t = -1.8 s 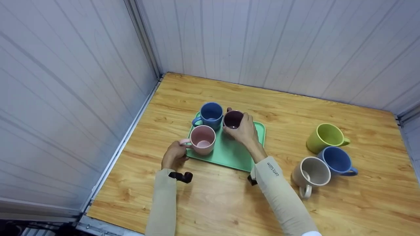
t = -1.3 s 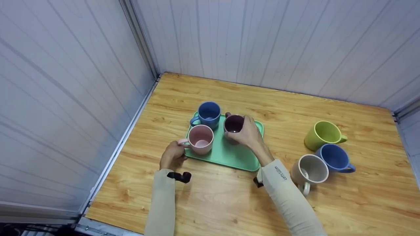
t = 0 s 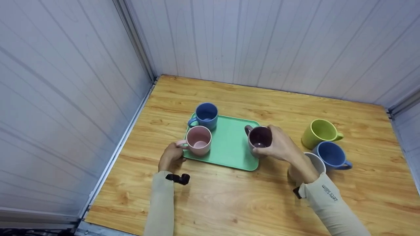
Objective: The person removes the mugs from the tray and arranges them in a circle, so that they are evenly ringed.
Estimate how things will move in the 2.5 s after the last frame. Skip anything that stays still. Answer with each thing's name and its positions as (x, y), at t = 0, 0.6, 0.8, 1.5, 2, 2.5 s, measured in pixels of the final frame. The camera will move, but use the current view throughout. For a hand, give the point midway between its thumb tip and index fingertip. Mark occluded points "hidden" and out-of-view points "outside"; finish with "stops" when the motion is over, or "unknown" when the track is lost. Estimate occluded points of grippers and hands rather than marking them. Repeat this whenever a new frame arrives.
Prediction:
dark purple mug: (260, 141) (273, 143) (276, 144) (279, 147) (282, 147) (284, 148)
right hand: (256, 140) (270, 142) (272, 142) (277, 145) (280, 143) (282, 146)

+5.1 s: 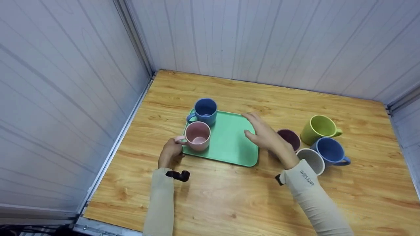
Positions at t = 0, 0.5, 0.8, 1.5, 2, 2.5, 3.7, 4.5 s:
pink mug: (198, 136) (198, 136) (198, 136) (197, 137) (200, 136) (218, 129) (268, 115) (277, 120)
right hand: (240, 121) (218, 128) (203, 131) (193, 133) (196, 133) (215, 125) (268, 109) (279, 114)

